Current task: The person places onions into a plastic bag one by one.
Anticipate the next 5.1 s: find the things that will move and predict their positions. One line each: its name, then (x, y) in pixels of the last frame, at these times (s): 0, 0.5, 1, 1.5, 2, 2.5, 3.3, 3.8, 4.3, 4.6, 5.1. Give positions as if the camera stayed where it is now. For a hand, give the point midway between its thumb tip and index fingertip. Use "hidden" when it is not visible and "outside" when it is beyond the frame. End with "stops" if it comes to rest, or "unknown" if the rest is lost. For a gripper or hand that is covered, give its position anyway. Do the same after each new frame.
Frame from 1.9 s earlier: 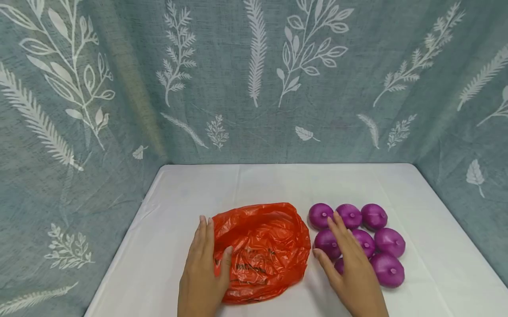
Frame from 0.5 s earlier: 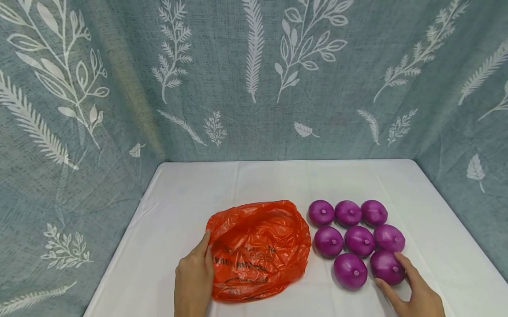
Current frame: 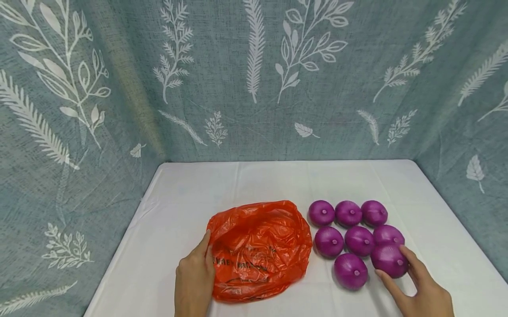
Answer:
purple onion: (390, 260) (347, 237) (300, 229) (272, 227) (256, 230) (246, 231) (237, 232) stops
right hand: (374, 256) (333, 235) (289, 227) (260, 224) (245, 226) (234, 226) (228, 228) (235, 226) (265, 210) (289, 197) (351, 189)

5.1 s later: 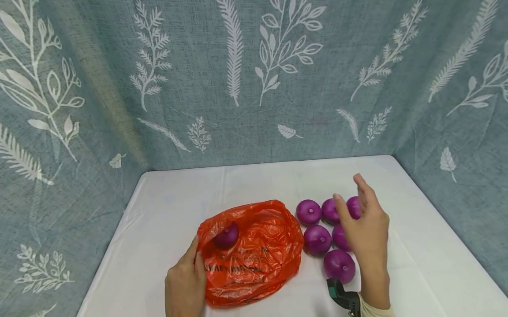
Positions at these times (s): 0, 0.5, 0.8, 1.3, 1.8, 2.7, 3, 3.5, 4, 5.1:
purple onion: (372, 232) (372, 232) (372, 232) (372, 232) (372, 232) (374, 230) (375, 230) (385, 226) (386, 223) (346, 218)
right hand: (333, 186) (373, 201) (374, 209) (370, 220) (365, 224) (362, 225) (364, 225) (374, 222) (373, 218) (333, 214)

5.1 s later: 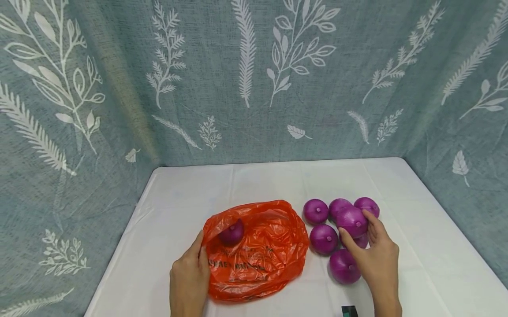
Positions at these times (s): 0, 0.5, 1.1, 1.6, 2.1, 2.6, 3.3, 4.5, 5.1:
purple onion: (352, 222) (337, 220) (322, 218) (312, 215) (294, 217) (278, 222) (265, 226) (259, 227) (258, 227)
right hand: (339, 218) (325, 216) (310, 215) (300, 213) (282, 215) (268, 218) (253, 220) stops

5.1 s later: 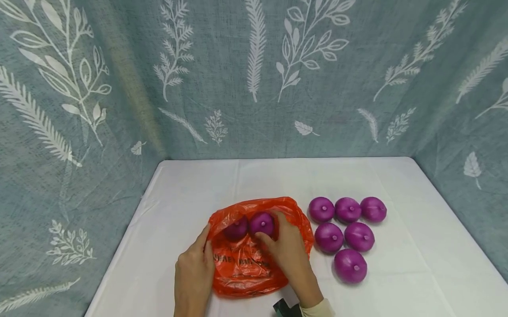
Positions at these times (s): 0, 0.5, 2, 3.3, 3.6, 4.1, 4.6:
purple onion: (373, 209) (373, 209) (373, 210) (317, 203) (306, 206) (297, 213) (289, 219)
right hand: (254, 219) (307, 204) (362, 209) (307, 204) (295, 207) (287, 213) (279, 217)

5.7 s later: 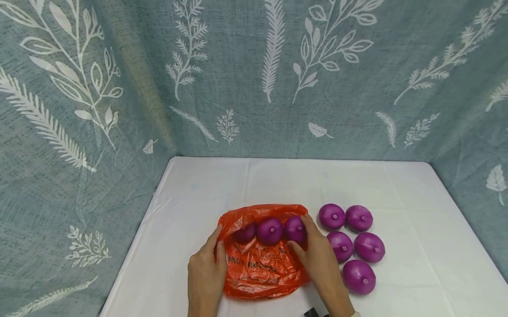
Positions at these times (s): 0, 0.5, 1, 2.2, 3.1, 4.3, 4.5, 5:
purple onion: (359, 276) (359, 276) (359, 276) (359, 276) (359, 276) (359, 288) (359, 288) (353, 283)
right hand: (285, 225) (285, 226) (305, 221) (386, 237) (358, 279) (345, 280) (344, 281) (340, 276)

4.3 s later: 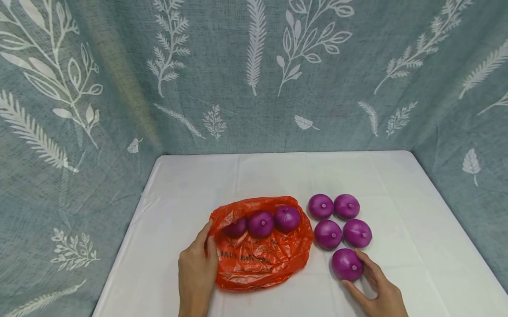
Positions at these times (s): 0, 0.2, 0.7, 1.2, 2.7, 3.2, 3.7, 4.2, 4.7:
purple onion: (347, 265) (346, 266) (341, 260) (327, 245) (260, 231) (242, 237) (231, 245) (228, 247) (225, 246)
right hand: (336, 264) (335, 264) (331, 260) (319, 246) (253, 233) (235, 237) (223, 242) (219, 243) (216, 242)

